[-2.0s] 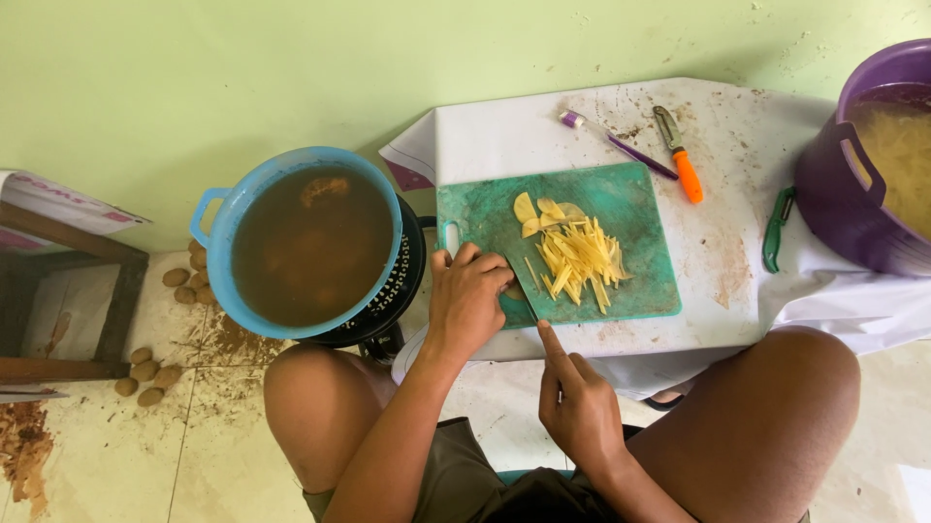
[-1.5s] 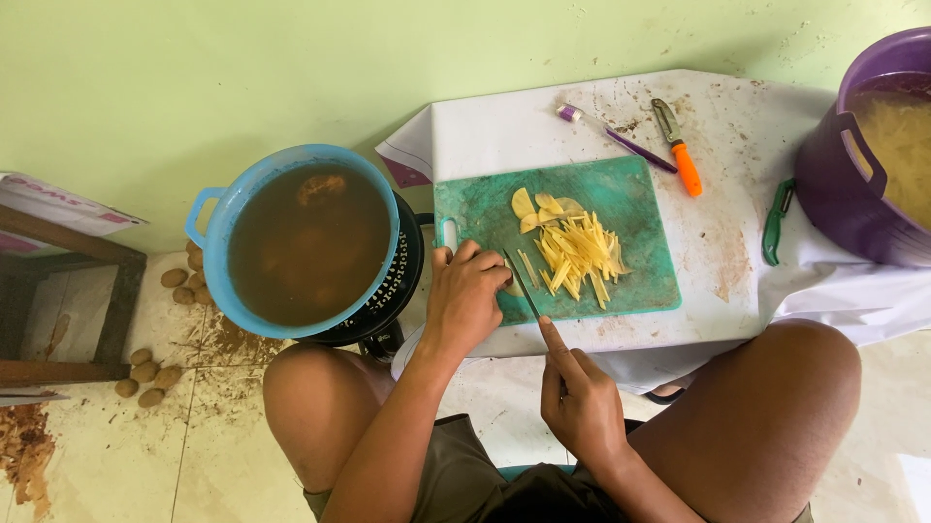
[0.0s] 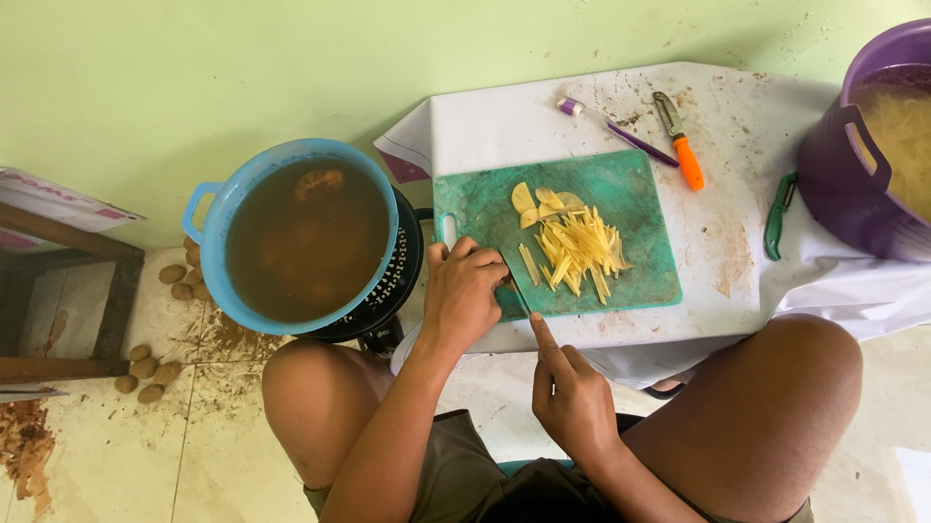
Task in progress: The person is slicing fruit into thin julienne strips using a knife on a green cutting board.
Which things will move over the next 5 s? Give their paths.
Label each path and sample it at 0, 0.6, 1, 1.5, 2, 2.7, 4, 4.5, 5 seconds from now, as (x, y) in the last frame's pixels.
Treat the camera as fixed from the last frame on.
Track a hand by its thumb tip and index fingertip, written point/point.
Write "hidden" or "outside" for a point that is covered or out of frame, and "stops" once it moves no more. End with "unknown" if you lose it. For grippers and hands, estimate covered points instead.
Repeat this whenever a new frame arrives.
left hand: (484, 282)/(504, 285) (490, 281)/(504, 289) (490, 284)/(504, 290) (490, 286)/(505, 287) (490, 281)/(505, 288) (487, 286)/(505, 283) (486, 286)/(504, 280) (488, 285)/(503, 285) (471, 264)/(486, 252)

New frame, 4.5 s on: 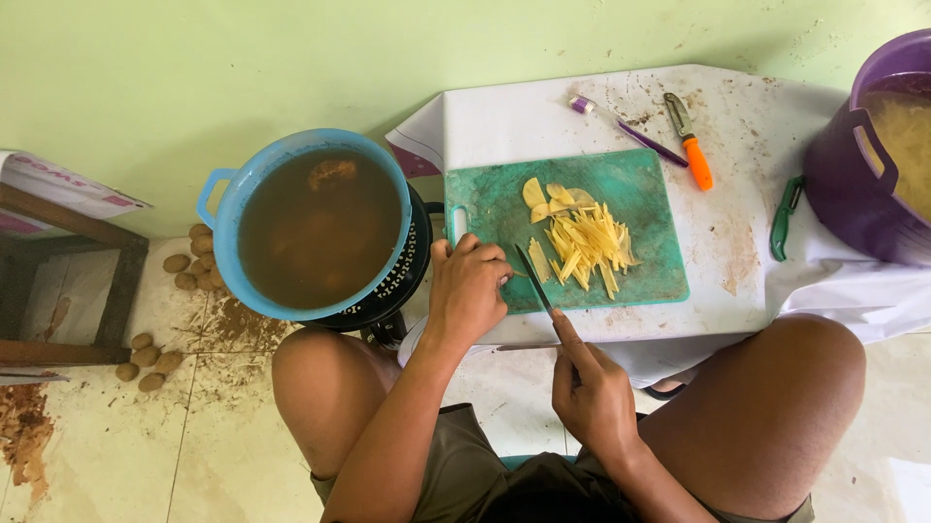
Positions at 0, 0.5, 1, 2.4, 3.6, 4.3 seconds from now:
black-handled kitchen knife: (551, 311) (537, 313) (571, 302) (580, 301) (552, 312) (537, 309)
thin yellow potato slice: (560, 195) (560, 195) (560, 195) hidden hidden (518, 276)
small yellow potato piece: (516, 275) (521, 271) (545, 259) hidden hidden hidden
left hand: (492, 278)/(508, 278) (476, 256)/(492, 244) (485, 258)/(495, 246) (507, 247)/(518, 232) (507, 288)/(514, 280) (501, 286)/(510, 282)
right hand: (567, 357)/(558, 311) (565, 358)/(550, 319) (586, 345)/(580, 305) (589, 342)/(590, 301) (571, 355)/(557, 310) (568, 354)/(547, 315)

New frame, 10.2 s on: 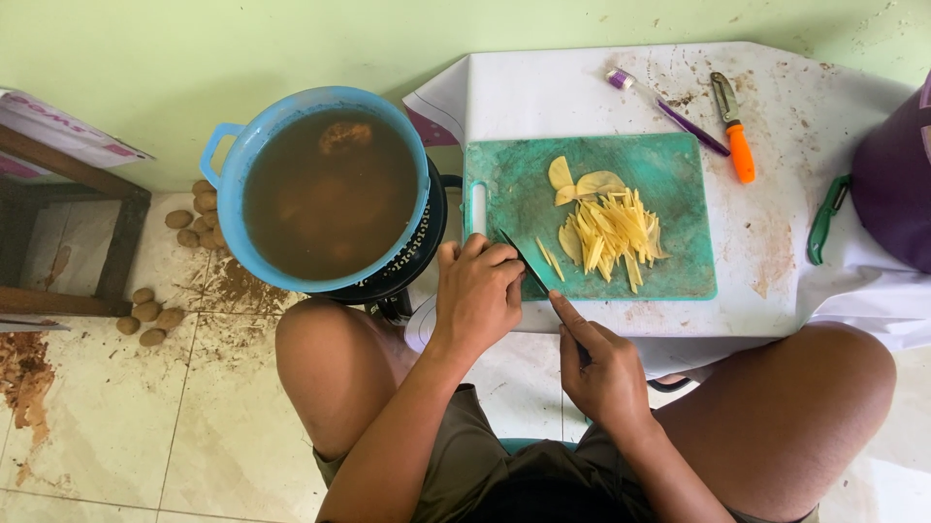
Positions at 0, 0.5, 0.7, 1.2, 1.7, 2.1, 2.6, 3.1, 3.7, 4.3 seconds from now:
black-handled kitchen knife: (550, 293) (579, 300) (572, 300) (580, 299) (604, 283) (626, 288) (629, 281) stops
half-round yellow potato slice: (560, 173) (560, 173) (560, 173) (560, 173) (560, 173) (560, 173) (560, 173) (556, 182) (537, 185) (539, 181)
thin yellow potato slice: (527, 269) (553, 258) (551, 254) (557, 251) hidden hidden hidden hidden hidden hidden
left hand: (514, 273)/(520, 272) (517, 272)/(520, 274) (507, 261)/(510, 247) (494, 258)/(506, 242) (582, 285)/(577, 252) (622, 281)/(596, 245) (561, 206)/(580, 189) (527, 188)/(559, 170) (517, 200)/(523, 179) (513, 204)/(518, 184)
right hand: (571, 334)/(558, 294) (596, 341)/(586, 302) (598, 340)/(580, 310) (605, 338)/(586, 305) (611, 316)/(603, 282) (634, 317)/(624, 287) (628, 319)/(633, 283) (632, 320)/(648, 285) stops

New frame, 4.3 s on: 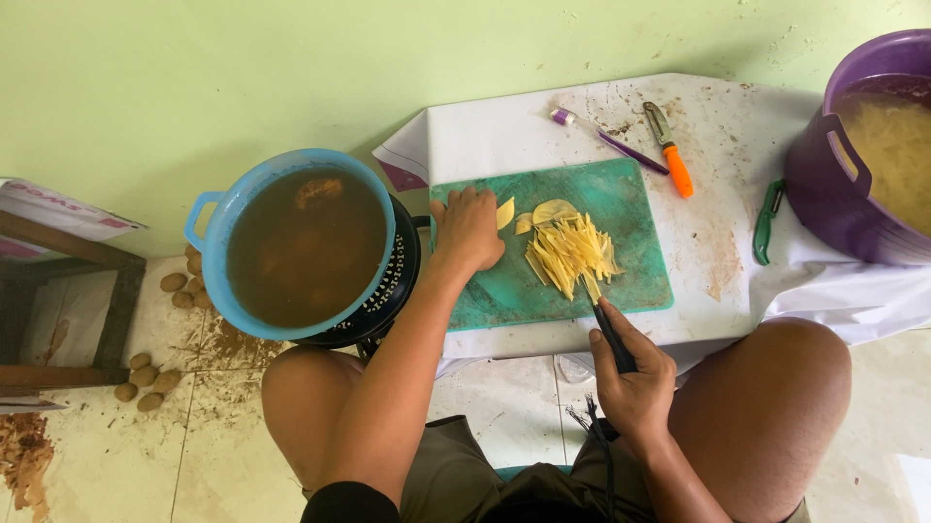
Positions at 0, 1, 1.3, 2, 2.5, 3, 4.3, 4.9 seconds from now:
black-handled kitchen knife: (596, 304) (542, 331) (531, 323) (522, 318) (528, 313) (524, 315) stops
half-round yellow potato slice: (505, 214) (502, 280) (500, 282) (500, 285) stops
left hand: (483, 237)/(486, 217) (485, 286)/(491, 280) (486, 288)/(493, 281) (484, 288)/(492, 276) (488, 282)/(492, 279) (489, 287)/(495, 279) (489, 286)/(493, 285) (489, 287)/(489, 290)
right hand: (597, 338)/(606, 303) (559, 376)/(552, 327) (547, 370)/(535, 322) (543, 371)/(528, 319) (547, 361)/(533, 314) (542, 362)/(529, 314) stops

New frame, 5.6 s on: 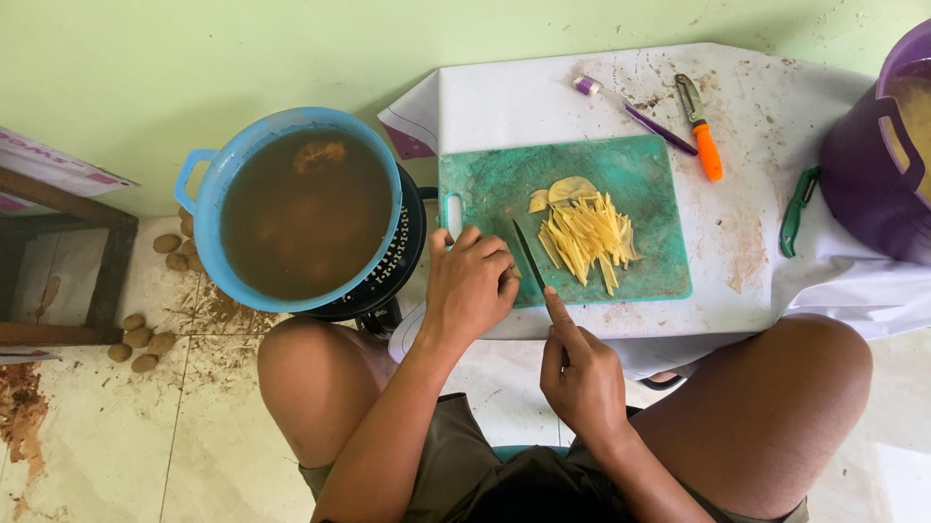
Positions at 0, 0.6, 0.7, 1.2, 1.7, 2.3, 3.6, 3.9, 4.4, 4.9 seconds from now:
black-handled kitchen knife: (545, 291) (530, 294) (527, 289) (532, 296) (531, 291) (529, 297) (537, 289) (532, 296) (524, 291) (531, 298)
half-round yellow potato slice: (514, 272) hidden hidden hidden hidden hidden (524, 255) (517, 258) stops
right hand: (559, 339)/(549, 290) (547, 345)/(536, 294) (546, 339)/(534, 289) (549, 346)/(540, 296) (546, 339)/(538, 290) (545, 351)/(536, 298) (550, 336)/(543, 289) (545, 343)/(536, 293) stops

